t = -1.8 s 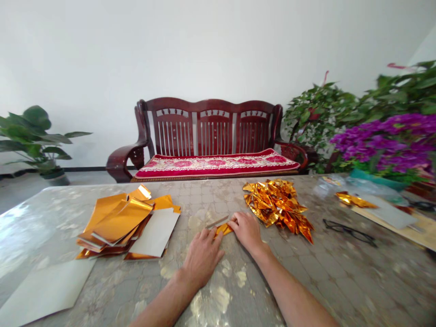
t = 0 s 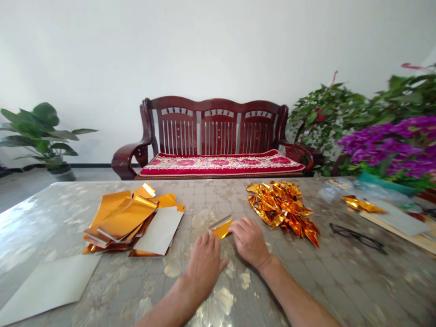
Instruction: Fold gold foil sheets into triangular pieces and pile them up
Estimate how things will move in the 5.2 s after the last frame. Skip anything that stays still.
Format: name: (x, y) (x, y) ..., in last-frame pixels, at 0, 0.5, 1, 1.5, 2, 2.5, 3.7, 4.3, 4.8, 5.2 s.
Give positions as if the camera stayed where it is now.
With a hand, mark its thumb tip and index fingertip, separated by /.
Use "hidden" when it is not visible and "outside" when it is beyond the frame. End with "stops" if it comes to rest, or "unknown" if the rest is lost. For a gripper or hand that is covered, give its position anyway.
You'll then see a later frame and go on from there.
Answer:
left hand: (226, 258)/(219, 237) (215, 248)/(221, 243) (211, 241)/(219, 241) (215, 238)/(215, 243) (215, 238)/(214, 241) (214, 236)/(214, 241) (212, 234)/(216, 234) (210, 234)/(214, 236) (208, 237)/(214, 240) (208, 238)/(213, 240)
right hand: (233, 229)/(229, 231) (225, 232)/(221, 233) (223, 234)/(221, 237) (224, 232)/(223, 236) (222, 232)/(223, 235) (222, 231)/(222, 234) (224, 228)/(225, 232) (224, 231)/(223, 233) (220, 233)/(223, 237) (220, 232)/(221, 236)

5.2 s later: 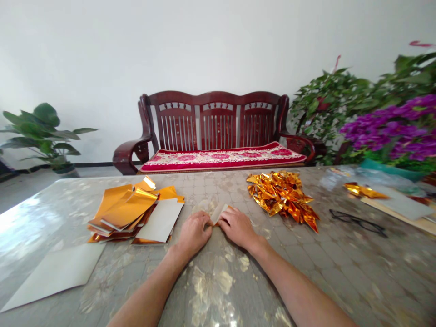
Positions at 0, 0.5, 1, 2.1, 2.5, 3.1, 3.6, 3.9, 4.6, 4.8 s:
folded gold foil sheet: (215, 219) (216, 220) (216, 221) (218, 220) (218, 221) (218, 221) (219, 220) (221, 221) (225, 223) (227, 225)
left hand: (208, 226)/(213, 228) (213, 223)/(212, 228) (213, 223)/(211, 227) (211, 222)/(210, 227) (210, 222)/(208, 226) (210, 223)/(208, 226) (215, 225)/(221, 225) (219, 228)/(224, 228) (226, 233)/(224, 237) (228, 236)/(226, 240)
right hand: (220, 220)/(221, 224) (220, 220)/(222, 224) (220, 220)/(221, 223) (221, 217)/(224, 222) (222, 218)/(224, 221) (222, 217)/(224, 219) (223, 216)/(224, 218) (224, 215)/(226, 217) (231, 213)/(233, 214) (231, 214)/(231, 211)

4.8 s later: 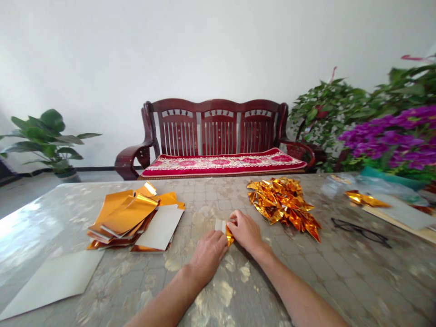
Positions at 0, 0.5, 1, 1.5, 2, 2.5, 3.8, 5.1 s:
folded gold foil sheet: (227, 233) (230, 235) (227, 237) (226, 237) (223, 237) (223, 242) (222, 246) (224, 246)
left hand: (228, 244)/(226, 248) (229, 245)/(229, 248) (227, 246)/(228, 239) (228, 247)/(228, 237) (213, 227)/(213, 218) (215, 225)/(219, 226) (214, 227)/(217, 234) (217, 238)/(220, 233)
right hand: (231, 222)/(231, 218) (231, 224)/(232, 227) (231, 224)/(228, 225) (231, 224)/(228, 226) (228, 222)/(225, 224) (225, 224)/(222, 225) (226, 227)/(219, 229) (226, 228)/(221, 230)

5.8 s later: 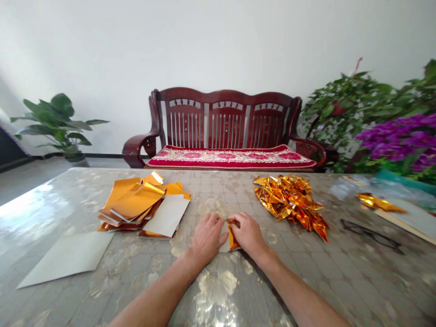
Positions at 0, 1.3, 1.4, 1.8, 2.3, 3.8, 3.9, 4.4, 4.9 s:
folded gold foil sheet: (229, 237) (228, 237) (228, 237) (228, 237) (230, 238) (227, 230) (228, 228) (225, 227) (225, 226)
left hand: (225, 233)/(225, 225) (224, 232)/(224, 224) (224, 232)/(224, 224) (224, 232)/(223, 222) (225, 232)/(226, 224) (229, 243)/(230, 238) (228, 237)/(227, 239) (219, 230)/(217, 232) (220, 238)/(224, 236)
right hand: (235, 224)/(228, 221) (231, 224)/(226, 227) (232, 224)/(226, 227) (232, 227)/(226, 230) (236, 228)/(228, 231) (238, 226)/(227, 226) (238, 227)/(227, 225) (238, 227)/(227, 228) (231, 227)/(224, 227)

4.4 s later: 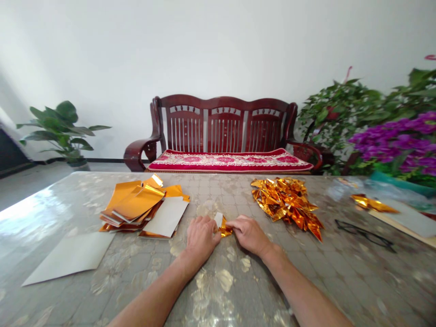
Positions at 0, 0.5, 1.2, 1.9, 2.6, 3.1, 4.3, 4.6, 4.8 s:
folded gold foil sheet: (223, 227) (222, 226) (220, 228) (216, 228) stops
left hand: (217, 231)/(215, 232) (217, 238)/(222, 236) (216, 246)/(219, 245) (213, 247)/(220, 240) (215, 249)/(221, 241) (214, 251)/(222, 241) (212, 249)/(220, 246) (213, 248)/(220, 246) (214, 244)/(221, 244)
right hand: (235, 227)/(225, 228) (229, 227)/(222, 228) (227, 223)/(219, 221) (222, 226)/(224, 228) (221, 229)/(224, 228) (221, 229)/(224, 227) (225, 221)/(226, 223) (225, 221)/(226, 222) (225, 220)/(221, 217)

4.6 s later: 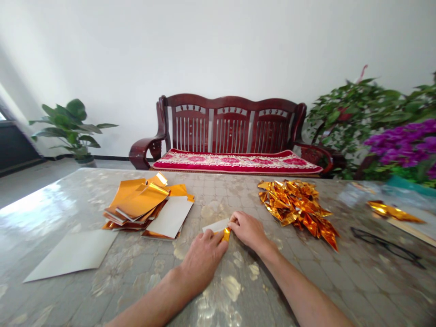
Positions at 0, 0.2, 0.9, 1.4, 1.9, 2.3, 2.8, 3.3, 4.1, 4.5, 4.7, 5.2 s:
left hand: (218, 252)/(226, 250) (220, 248)/(227, 248) (214, 236)/(211, 222) (214, 236)/(208, 228) (210, 232)/(209, 233) (211, 233)/(210, 238) (212, 235)/(210, 235) (211, 238)/(209, 239) (213, 223)/(216, 226) (215, 219)/(220, 224) (221, 227)/(222, 225) (221, 228)/(217, 229)
right hand: (231, 223)/(232, 224) (231, 223)/(227, 219) (227, 230)/(221, 220) (227, 231)/(225, 225) (228, 230)/(227, 231) (227, 231)/(227, 235) (228, 233)/(227, 231) (230, 233)/(231, 234) (225, 224)/(229, 236) (222, 228)/(228, 240) (224, 226)/(229, 239) (224, 225)/(220, 222)

